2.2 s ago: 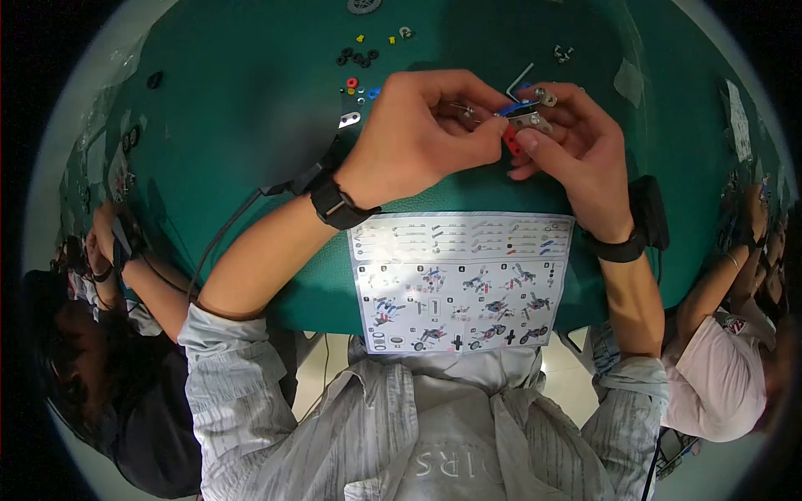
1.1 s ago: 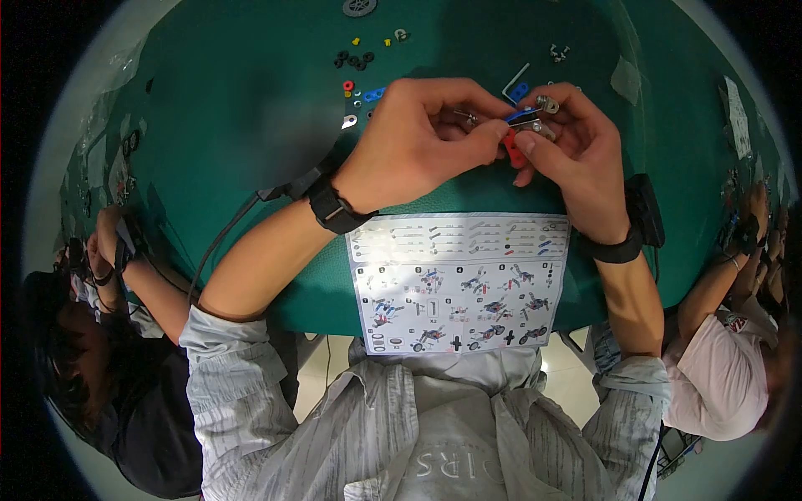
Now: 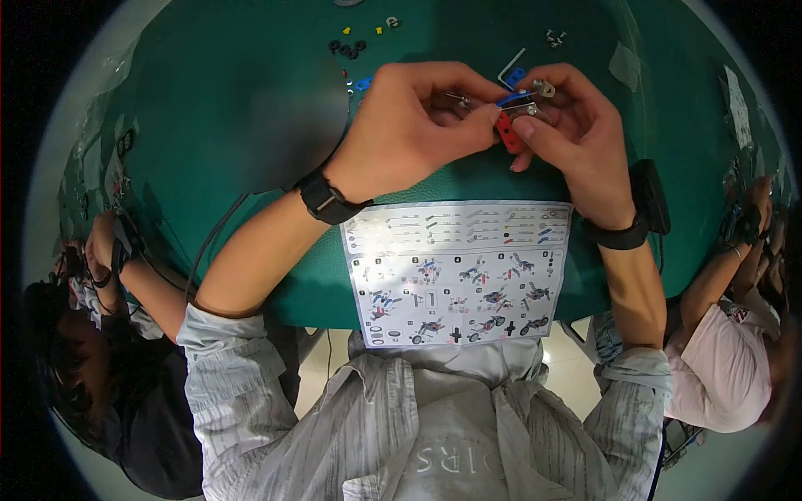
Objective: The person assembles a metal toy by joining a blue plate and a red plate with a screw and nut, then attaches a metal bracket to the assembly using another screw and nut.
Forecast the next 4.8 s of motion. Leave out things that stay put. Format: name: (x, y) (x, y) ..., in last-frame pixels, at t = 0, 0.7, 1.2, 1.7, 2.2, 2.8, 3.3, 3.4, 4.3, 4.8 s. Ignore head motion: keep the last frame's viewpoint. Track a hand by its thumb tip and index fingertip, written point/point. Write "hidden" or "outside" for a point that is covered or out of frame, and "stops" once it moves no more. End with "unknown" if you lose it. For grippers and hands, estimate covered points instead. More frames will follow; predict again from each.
right hand: (518, 123)/(518, 82) (531, 118)/(528, 76) (532, 115)/(529, 76) (532, 114)/(531, 77) (530, 116)/(532, 81) (530, 119)/(532, 83) (527, 119)/(530, 85) (526, 119)/(530, 85) (540, 102)/(531, 81) (537, 108)/(528, 103)

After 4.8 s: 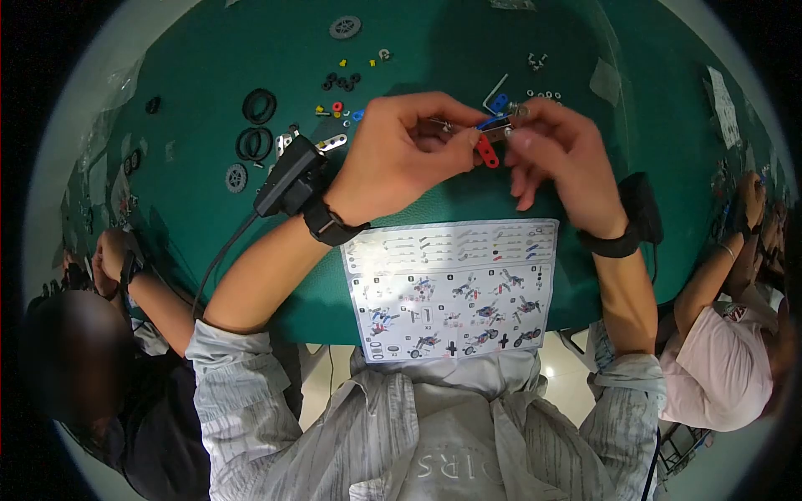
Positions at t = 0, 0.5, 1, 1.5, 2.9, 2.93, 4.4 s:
metal toy assembly with blue plate: (491, 125) (474, 100) (476, 101) (478, 99) (483, 105) (484, 104) (486, 113)
small red plate: (486, 152) (473, 127) (475, 131) (477, 129) (481, 134) (482, 133) (483, 142)
left hand: (474, 139)/(480, 126) (455, 113)/(467, 99) (456, 114)/(467, 100) (456, 116)/(469, 101) (463, 120)/(469, 112) (462, 120)/(468, 113) (469, 129)/(473, 115)
right hand: (516, 135)/(509, 129) (578, 117)/(580, 104) (553, 124)/(558, 112) (693, 164)/(685, 136) (671, 138)/(662, 105) (632, 108)/(624, 85) (558, 69)/(555, 55)

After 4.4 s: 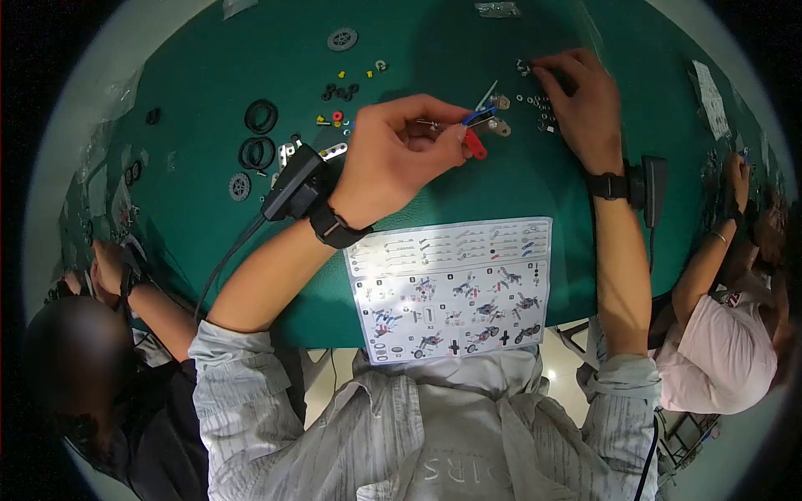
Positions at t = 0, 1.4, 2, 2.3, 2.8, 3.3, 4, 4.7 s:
metal toy assembly with blue plate: (476, 118) (465, 100) (465, 109) (469, 114) (464, 106) (457, 107) (449, 101) (449, 101)
small red plate: (475, 145) (463, 127) (466, 133) (470, 140) (513, 127) (521, 115) (483, 137) (480, 134)
small silver screw: (530, 66) (496, 140) hidden hidden hidden hidden hidden (481, 133)
left hand: (461, 133)/(465, 120) (451, 123)/(451, 105) (451, 132)/(449, 104) (454, 134)/(450, 107) (450, 128)/(445, 110) (445, 127)/(442, 102) (469, 154)/(466, 135) (460, 147)/(464, 131)
right hand: (544, 71)/(540, 58) (496, 148)/(491, 125) (482, 147)/(473, 136) (475, 146)/(466, 137) (520, 138)/(513, 133) (531, 126)/(522, 119) (490, 146)/(485, 139) (485, 149)/(488, 128)

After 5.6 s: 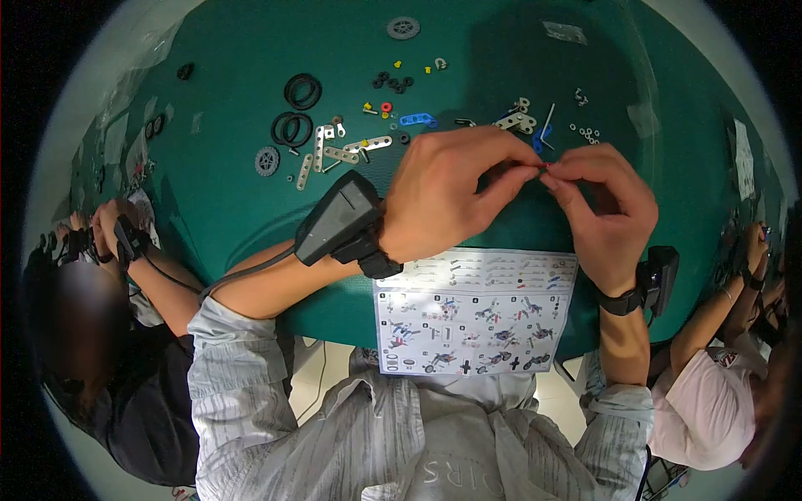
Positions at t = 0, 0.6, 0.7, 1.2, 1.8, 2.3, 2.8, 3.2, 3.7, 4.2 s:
metal toy assembly with blue plate: (511, 120) (511, 120) (511, 120) (513, 121) (511, 164) (502, 180) (497, 174) (514, 169) (517, 141) (535, 164)
small red plate: (546, 168) (557, 165) (558, 165) (538, 178) (542, 176) (530, 187) (518, 199) (546, 175) (589, 163) (560, 176)
left hand: (525, 176)/(531, 162) (529, 190)/(540, 170) (530, 192)/(538, 167) (488, 128)/(495, 111) (487, 160)/(505, 148) (480, 178)/(500, 162) (478, 147)/(467, 131) (493, 171)/(492, 156) (509, 161)/(514, 121) (524, 189)/(528, 149)
right hand: (550, 181)/(560, 170) (560, 178)/(568, 162) (564, 174)/(571, 158) (548, 174)/(550, 160) (550, 174)/(553, 167) (522, 219)/(528, 209) (533, 204)/(535, 192) (560, 175)/(559, 160) (588, 171)/(597, 156) (562, 188)/(567, 172)

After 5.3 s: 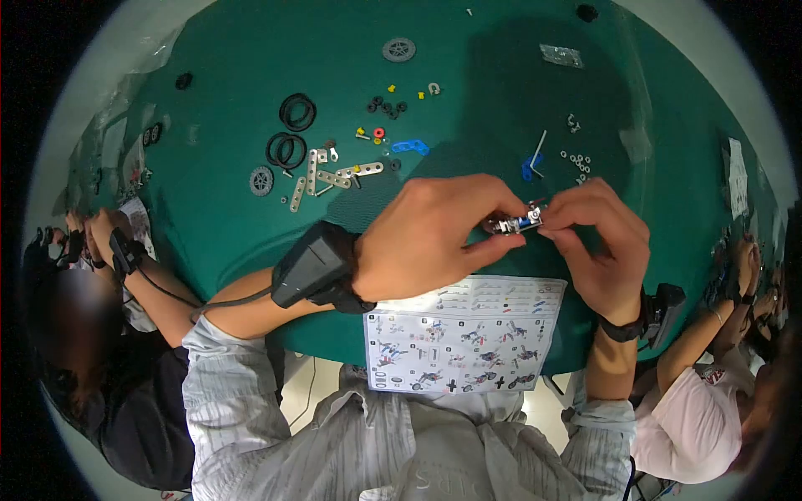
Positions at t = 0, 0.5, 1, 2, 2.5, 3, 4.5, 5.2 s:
metal toy assembly with blue plate: (518, 222) (520, 229) (514, 233) (516, 239) (510, 224) (511, 225) (535, 259) (543, 252)
left hand: (512, 242)/(519, 210) (513, 255)/(510, 225) (512, 252)/(514, 219) (383, 127)/(379, 112) (369, 133)/(372, 122) (372, 135)/(370, 126) (512, 270)/(535, 260) (517, 272)/(541, 257)
right hand: (549, 229)/(556, 218) (549, 234)/(553, 226) (546, 240)/(551, 229) (542, 242)/(539, 229) (541, 241)/(538, 230) (540, 240)/(539, 231) (544, 309)/(543, 288) (548, 300)/(555, 280)

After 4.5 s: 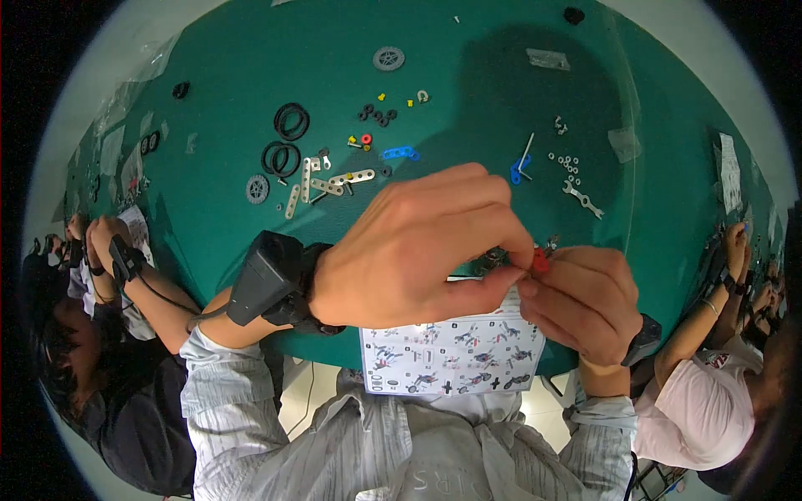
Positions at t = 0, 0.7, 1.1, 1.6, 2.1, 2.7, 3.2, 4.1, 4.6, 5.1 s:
metal toy assembly with blue plate: (520, 257) (527, 250) (532, 257) (537, 244) (532, 243) (529, 240) (539, 236) (533, 229) (529, 217) (528, 221)
small silver screw: hidden hidden (540, 274) (542, 271) (538, 267) (533, 265) (539, 253) (530, 245) (525, 240) (523, 243)
small black spacer: hidden hidden (531, 273) (538, 270) (537, 263) (533, 260) (538, 249) (525, 239) (524, 225) hidden
left hand: (497, 269)/(518, 258) (502, 270)/(524, 254) (504, 283)/(520, 261) (508, 279)/(517, 261) (506, 282)/(523, 258) (500, 262)/(514, 252) (504, 258)/(523, 241) (512, 265)/(530, 214) (506, 250)/(518, 206) (510, 254)/(520, 211)
right hand: (532, 306)/(528, 284) (535, 298)/(539, 276) (540, 299)/(551, 278) (533, 273)/(555, 257) (532, 270)/(556, 258) (524, 275)/(545, 254) (533, 262)/(550, 245) (534, 257)/(546, 241) (533, 247)/(542, 235) (530, 247)/(542, 233)

